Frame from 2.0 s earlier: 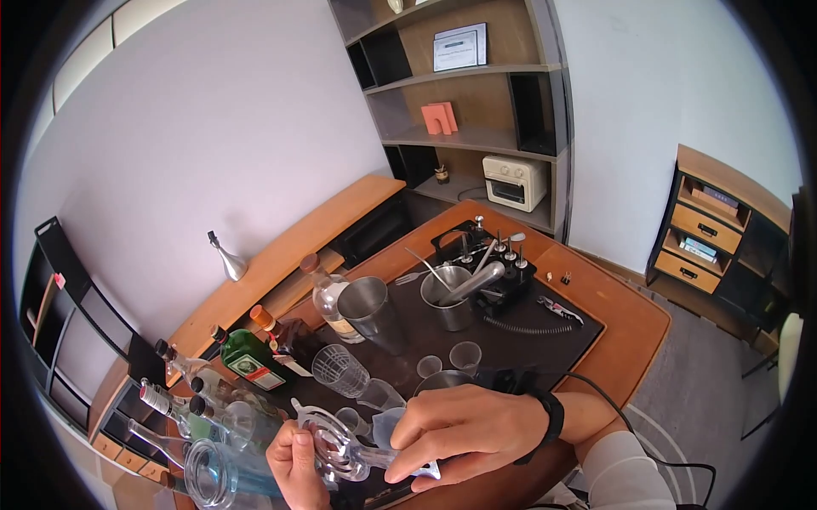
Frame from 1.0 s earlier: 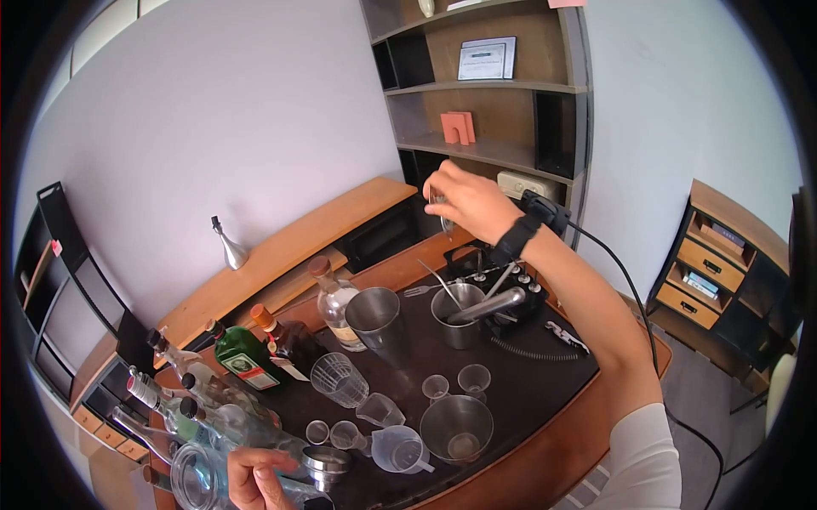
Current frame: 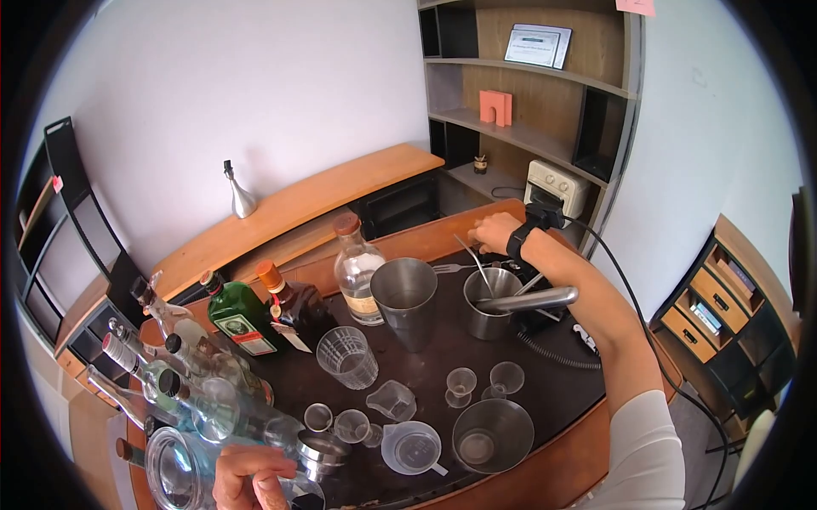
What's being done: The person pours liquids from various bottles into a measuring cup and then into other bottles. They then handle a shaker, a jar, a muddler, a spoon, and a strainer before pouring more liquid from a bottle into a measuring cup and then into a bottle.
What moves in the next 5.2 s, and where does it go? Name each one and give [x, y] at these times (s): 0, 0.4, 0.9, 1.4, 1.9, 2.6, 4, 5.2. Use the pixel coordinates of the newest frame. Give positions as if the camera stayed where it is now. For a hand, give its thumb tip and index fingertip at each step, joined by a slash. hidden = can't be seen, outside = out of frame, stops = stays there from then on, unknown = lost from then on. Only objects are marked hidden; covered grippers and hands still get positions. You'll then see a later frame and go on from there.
steel Hawthorne cocktail strainer: [483, 250] [484, 251] [480, 255] [500, 251] stops
wide steel shaker tin: [490, 437] [490, 437] [490, 437] [490, 437] [490, 437] [490, 437] [484, 483] [501, 442]
left hand: [263, 470]/[276, 463] [260, 466]/[270, 461] [261, 461]/[270, 458] [258, 461]/[268, 460] outside unknown
right hand: [483, 254]/[476, 241] [485, 256]/[477, 242] [480, 259]/[471, 249] [489, 242]/[478, 223] [584, 260]/[575, 238] [489, 476]/[519, 406] [477, 498]/[503, 440] [501, 472]/[509, 401]

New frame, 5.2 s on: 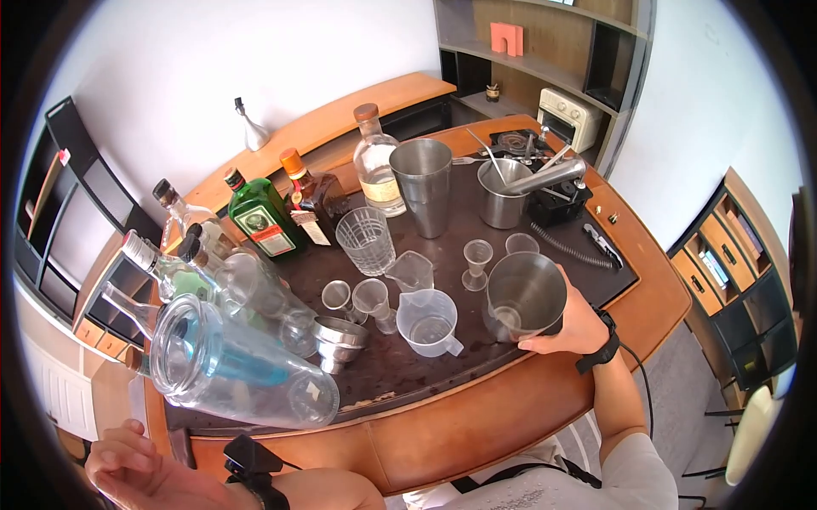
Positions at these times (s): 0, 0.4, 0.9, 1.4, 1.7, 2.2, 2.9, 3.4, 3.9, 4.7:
wide steel shaker tin: [522, 300] [529, 293] [530, 289] [521, 307] [518, 327] [540, 302] [300, 293] [219, 339] [218, 331] [223, 320]
right hand: [522, 348]/[526, 267] [528, 343]/[533, 268] [526, 343]/[535, 281] [515, 354]/[531, 274] [513, 361]/[522, 282] [521, 359]/[546, 281] [362, 378]/[273, 221] [307, 361]/[140, 277] [313, 344]/[130, 280] [324, 318]/[129, 279]

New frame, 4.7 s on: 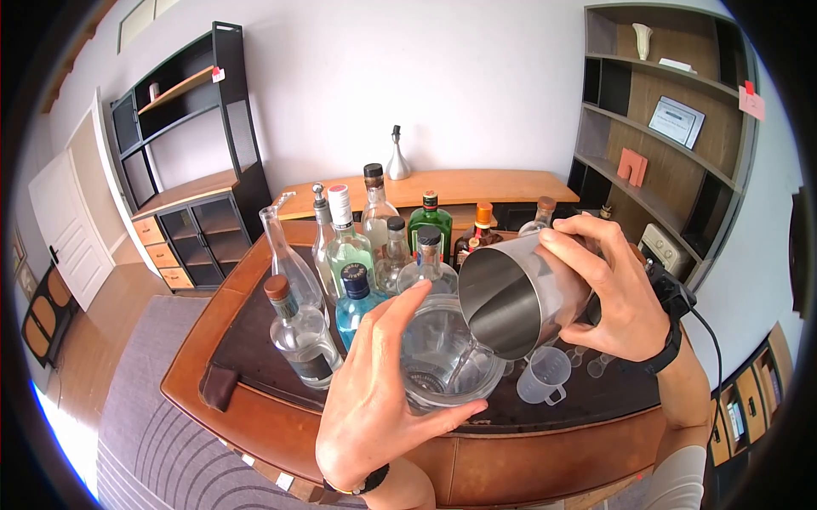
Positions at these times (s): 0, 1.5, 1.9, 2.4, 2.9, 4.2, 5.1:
wide steel shaker tin: [523, 295] [524, 282] [524, 282] [522, 284] [517, 285] [594, 354] [598, 362]
left hand: [475, 400]/[418, 285] [475, 396]/[415, 284] [474, 395]/[412, 285] [475, 393]/[412, 281] [474, 388]/[412, 277] [460, 326]/[373, 253] [464, 326]/[361, 252]
right hand: [566, 320]/[544, 237] [565, 303]/[533, 239] [572, 302]/[537, 243] [567, 308]/[533, 247] [568, 304]/[537, 241] [591, 393]/[609, 339] [588, 399]/[600, 347]

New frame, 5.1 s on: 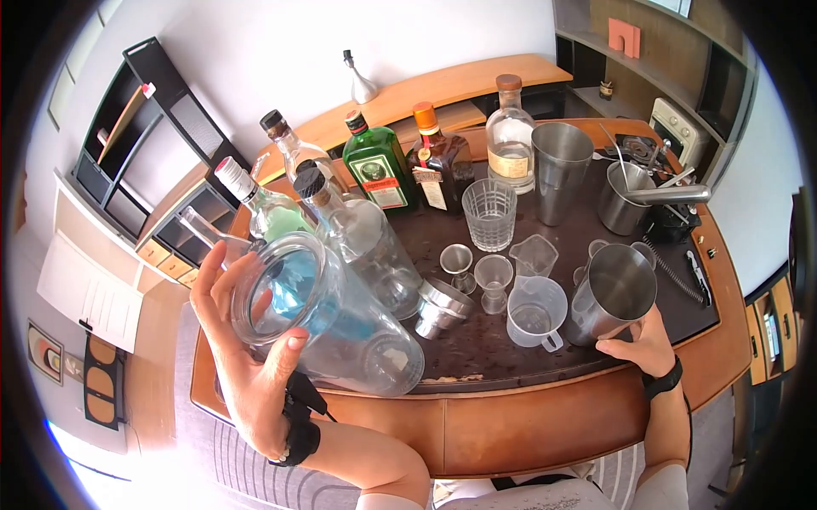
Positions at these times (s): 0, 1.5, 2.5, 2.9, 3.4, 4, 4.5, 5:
perforated steel shaker lid: [442, 307] [442, 307] [456, 303] [458, 327] [466, 354] [462, 344] [459, 334] [451, 318]
left hand: [313, 333]/[215, 249] [306, 335]/[210, 254] [463, 332]/[452, 303] [466, 364]/[448, 359] [477, 396]/[450, 388] [475, 381]/[449, 372] [469, 369]/[446, 361] [475, 366]/[455, 339]
right hand: [599, 350]/[614, 271] [592, 348]/[610, 279] [597, 349]/[616, 284] [598, 349]/[617, 286] [596, 350]/[613, 285] [599, 351]/[614, 290] [599, 350]/[614, 287] [597, 350]/[614, 282]

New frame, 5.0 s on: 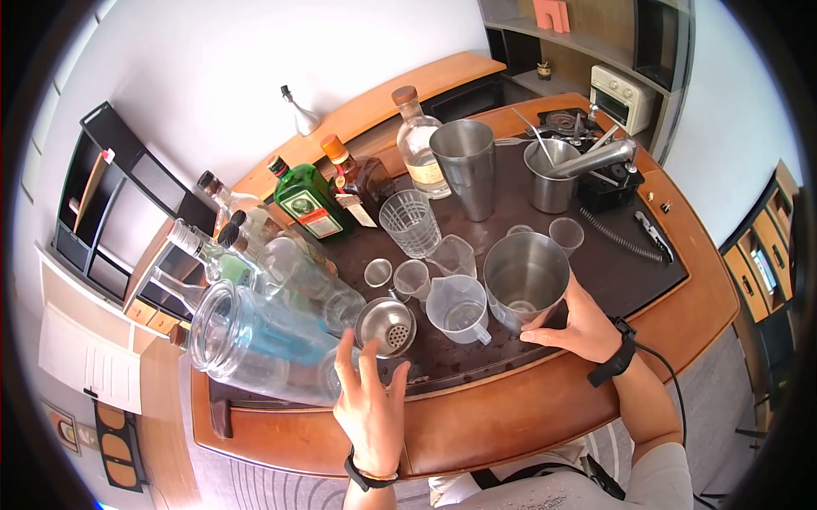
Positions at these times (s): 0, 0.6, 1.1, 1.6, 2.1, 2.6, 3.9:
wide steel shaker tin: [525, 280] [524, 282] [525, 281] [526, 282] [519, 289] [518, 289] [505, 282]
translucent plastic measuring cup with handle: [457, 309] [455, 312] [452, 340] [445, 334] stops
left hand: [405, 368]/[377, 346] [452, 350]/[438, 334] [441, 373]/[426, 360] [441, 370]/[423, 354] [447, 365]/[426, 342] [449, 373]/[424, 331] [276, 376]/[222, 333]
right hand: [526, 336]/[533, 265] [527, 339]/[536, 263] [527, 338]/[535, 266] [527, 337]/[535, 267] [522, 345]/[528, 271] [522, 349]/[527, 272] [498, 335]/[525, 286]

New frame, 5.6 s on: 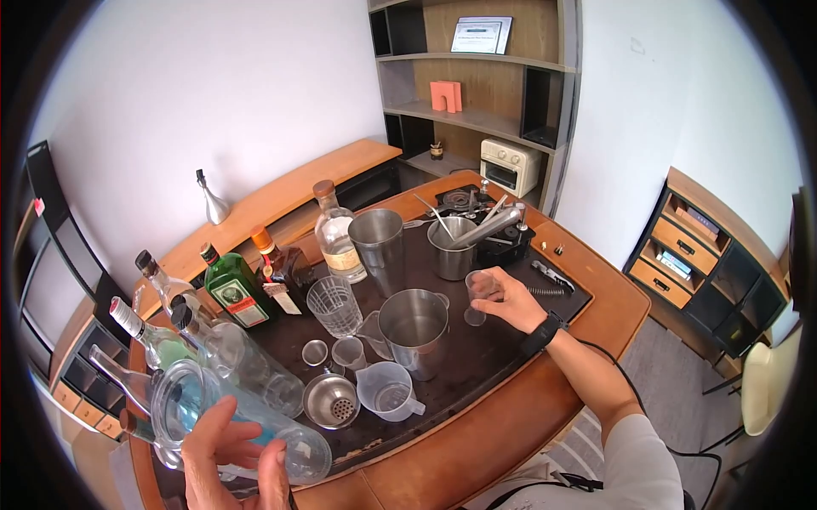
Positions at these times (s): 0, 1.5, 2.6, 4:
small clear plastic jigger: [440, 302] [468, 298] [455, 338] [455, 338]
right hand: [474, 307]/[474, 277] [458, 314]/[457, 279] [472, 349]/[468, 303] [432, 266]/[437, 196]

